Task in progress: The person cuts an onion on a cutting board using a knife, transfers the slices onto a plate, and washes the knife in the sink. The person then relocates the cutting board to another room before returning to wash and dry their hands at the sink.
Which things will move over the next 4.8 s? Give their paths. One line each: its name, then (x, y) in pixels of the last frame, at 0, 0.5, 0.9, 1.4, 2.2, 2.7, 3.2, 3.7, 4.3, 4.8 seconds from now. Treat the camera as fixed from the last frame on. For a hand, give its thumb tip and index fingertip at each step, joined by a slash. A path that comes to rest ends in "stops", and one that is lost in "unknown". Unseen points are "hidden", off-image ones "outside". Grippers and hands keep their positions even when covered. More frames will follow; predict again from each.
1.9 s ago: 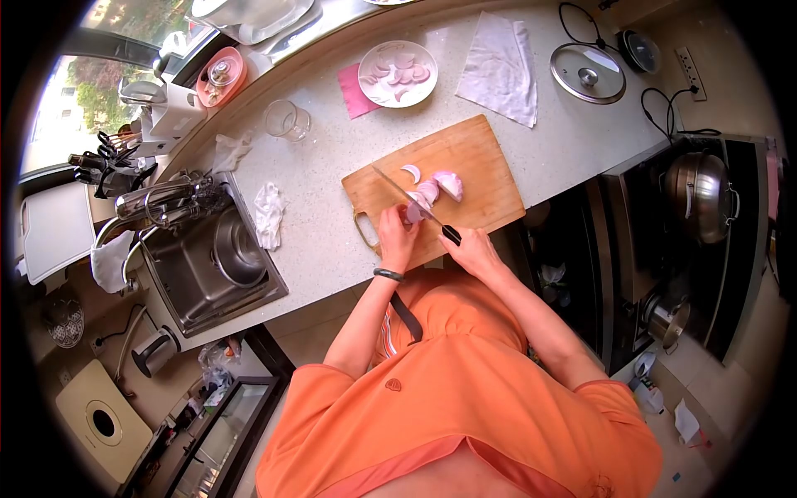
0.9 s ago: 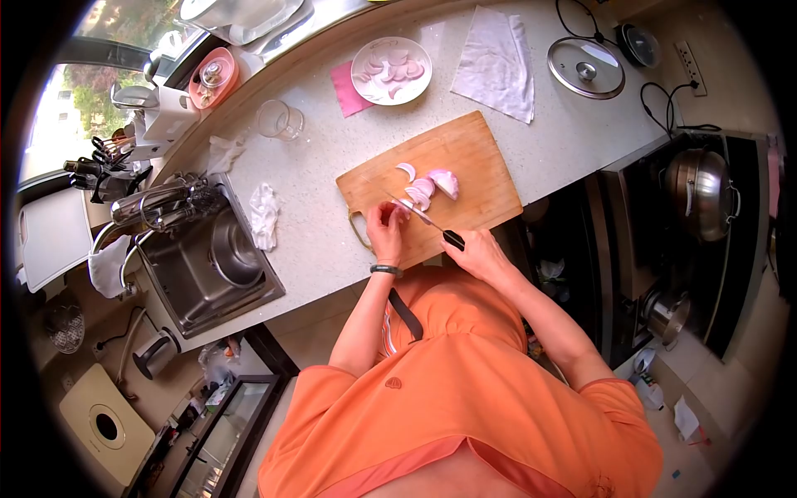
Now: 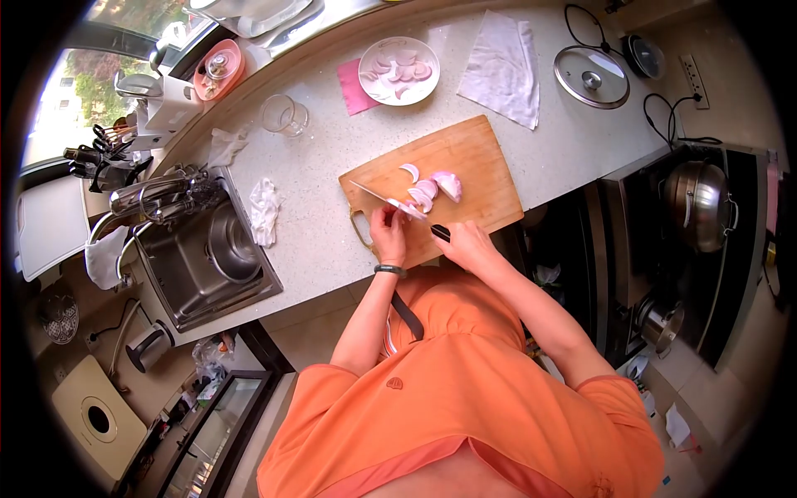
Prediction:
cleaver with black handle: (406, 210) (430, 216) (430, 225) (426, 234) (438, 224) (435, 229) (480, 228) (460, 232) (440, 233) (435, 137)
red onion piece and slices: (410, 204) (420, 205) (428, 198) (423, 217) (427, 210) (423, 203) (418, 195) (417, 201) (418, 197) (407, 87)
red onion wedge: (448, 186) (448, 186) (448, 186) (448, 186) (470, 172) (463, 165) stops
left hand: (397, 210)/(396, 210) (386, 197)/(377, 187) (436, 214)/(429, 170) (440, 207)/(445, 163) (466, 177)/(495, 155) (434, 199)/(449, 160) (385, 161)/(390, 148) (398, 185)/(396, 168) (435, 205)/(425, 181) (418, 81)/(413, 69)
right hand: (438, 238)/(449, 238) (464, 237)/(476, 235) (467, 236)/(477, 230) (475, 232)/(483, 231) (487, 226)/(493, 228) (480, 231)/(490, 231) (504, 264)/(509, 274) (471, 266)/(469, 280) (442, 263)/(445, 279) (440, 160)/(443, 183)

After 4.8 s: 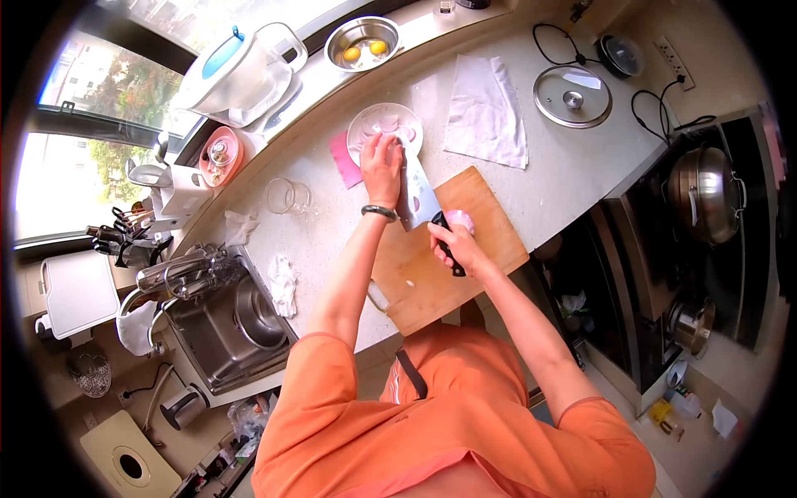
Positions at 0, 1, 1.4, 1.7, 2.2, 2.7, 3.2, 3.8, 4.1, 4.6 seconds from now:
cleaver with black handle: (422, 203) (520, 223) (521, 214) (521, 216) (447, 257) (439, 268) (456, 246) (479, 216) (475, 198) (436, 148)
red onion piece and slices: (394, 154) (383, 138) stops
small red onion sliver: hidden hidden hidden (396, 137) (403, 232) (398, 233) (400, 230) (384, 202) (376, 188) (363, 165)
left hand: (399, 149)/(392, 138) (408, 263)/(407, 260) (390, 145)/(385, 139) (394, 136)/(390, 134) (395, 240)/(392, 242) (391, 242)/(388, 242) (272, 298)/(262, 292) (401, 229)/(396, 226) (406, 233)/(401, 232) (377, 165)/(367, 167)
right hand: (430, 225)/(438, 246) (530, 262)/(529, 280) (528, 259)/(528, 277) (528, 262)/(529, 279) (475, 289)/(487, 292) (466, 294)/(479, 294) (481, 291)/(491, 298) (493, 260)/(499, 279) (488, 243)/(494, 264) (452, 187)/(461, 209)

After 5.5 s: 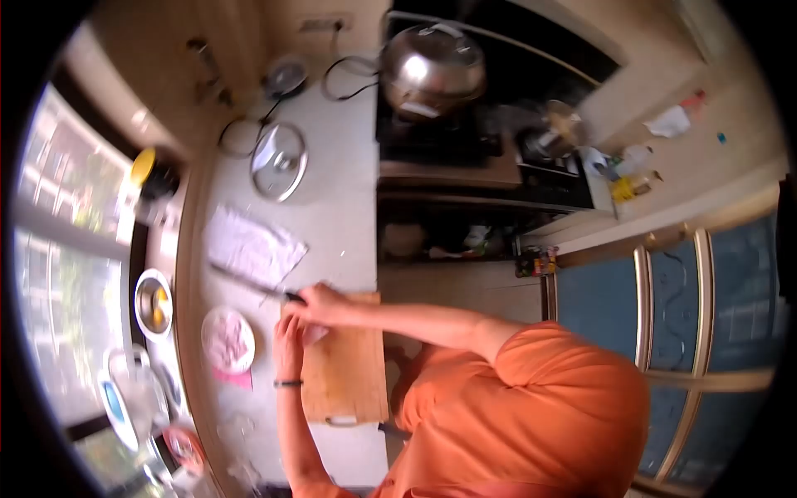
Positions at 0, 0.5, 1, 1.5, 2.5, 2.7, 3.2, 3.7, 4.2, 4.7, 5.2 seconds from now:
cleaver with black handle: (259, 285) (325, 291) (321, 353) (318, 307) (327, 373) (324, 371) (322, 373) (323, 376) (316, 384) (315, 386) (309, 390)
red onion wedge: (313, 332) (324, 344) (323, 379) stops
left hand: (299, 329)/(299, 315) (325, 349)/(317, 337) (336, 382)/(316, 380) (372, 324)/(346, 317) (323, 381)/(313, 377) (323, 381)/(316, 379) (324, 383)/(318, 380) (322, 383)/(318, 383) stops
right hand: (292, 305)/(305, 304) (362, 306)/(375, 302) (359, 349)/(361, 337) (351, 317)/(358, 307) (361, 364)/(363, 354) (357, 362)/(360, 353) (356, 365)/(358, 355) (353, 369)/(357, 356) (336, 376)/(359, 368) (333, 378)/(357, 371) (328, 380)/(350, 373)

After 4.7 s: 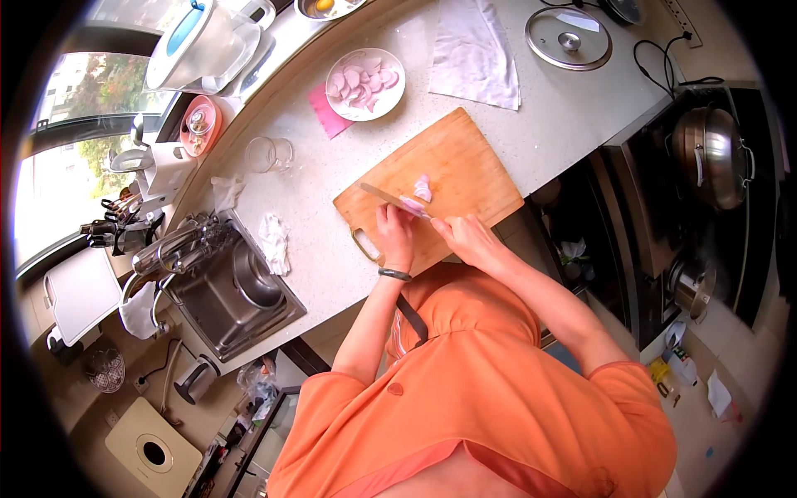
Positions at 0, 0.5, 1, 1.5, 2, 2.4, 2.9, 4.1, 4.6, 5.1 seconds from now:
cleaver with black handle: (406, 205) (394, 202) (395, 201) (392, 203) (390, 207) (387, 207) (387, 206) (403, 195) (401, 201) (399, 206)
right hand: (434, 220)/(451, 236) (427, 216)/(442, 230) (423, 213)/(438, 227) (418, 215)/(434, 225) (417, 218)/(434, 231) (417, 219)/(433, 234) (415, 218)/(433, 233) (430, 211)/(443, 228) (428, 216)/(443, 234) (427, 220)/(441, 236)

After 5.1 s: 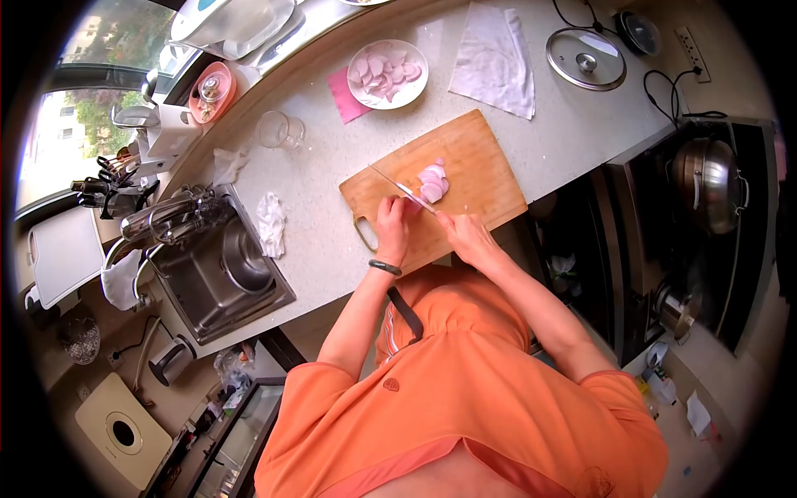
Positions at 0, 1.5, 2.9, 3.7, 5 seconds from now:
cleaver with black handle: (411, 195) (405, 190) (445, 207) (438, 240) (489, 204)
red onion wedge: (416, 202) (418, 197) (422, 186) (412, 180) (430, 189)
left hand: (402, 210)/(406, 201) (401, 209)/(400, 204) (460, 220)/(454, 174) (466, 205)/(472, 161) (423, 192)/(415, 166)
right hand: (439, 213)/(449, 231) (431, 209)/(441, 230) (467, 233)/(480, 223) (476, 233)/(484, 227) (504, 223)/(497, 245)

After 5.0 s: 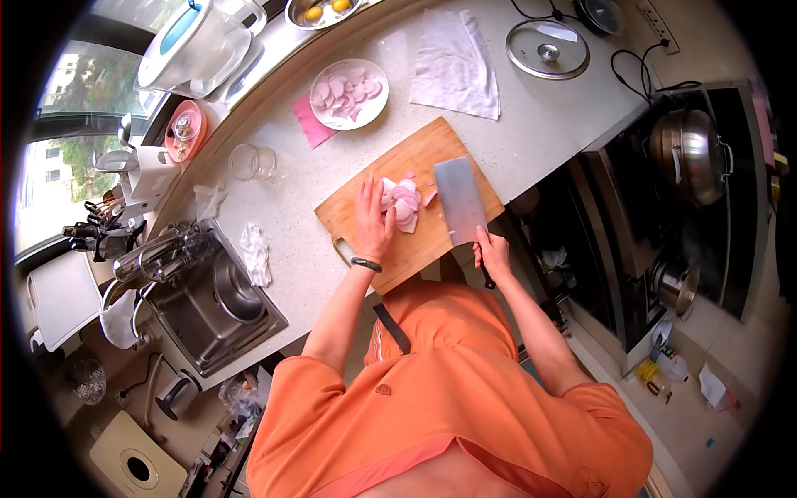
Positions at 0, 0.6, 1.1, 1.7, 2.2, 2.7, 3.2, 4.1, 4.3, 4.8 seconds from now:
cleaver with black handle: (463, 210) (467, 208) (471, 198) (450, 202) (423, 208) (384, 123) (422, 123) (459, 171) (450, 156) (384, 85)
red onion wedge: (402, 203) (400, 204) (399, 205) (405, 196) (411, 197) (358, 89) (356, 91) stops
few thin onion slivers: hidden hidden hidden hidden (384, 219) (384, 219) (384, 219) hidden hidden (335, 89)
left hand: (394, 207)/(383, 182) (428, 191)/(420, 189) (275, 297)/(265, 283) (424, 202)/(388, 178) (429, 201)/(411, 182) (373, 89)/(361, 77) (369, 85)/(360, 71) (385, 225)/(386, 222) (381, 216)/(384, 209) (350, 105)/(342, 84)
right hand: (480, 227)/(477, 250) (488, 229)/(485, 252) (488, 214)/(486, 236) (468, 217)/(470, 240) (437, 236)/(442, 258) (388, 126)/(394, 153) (439, 138)/(442, 165) (474, 190)/(475, 214) (465, 173)/(466, 198) (398, 100)/(404, 125)

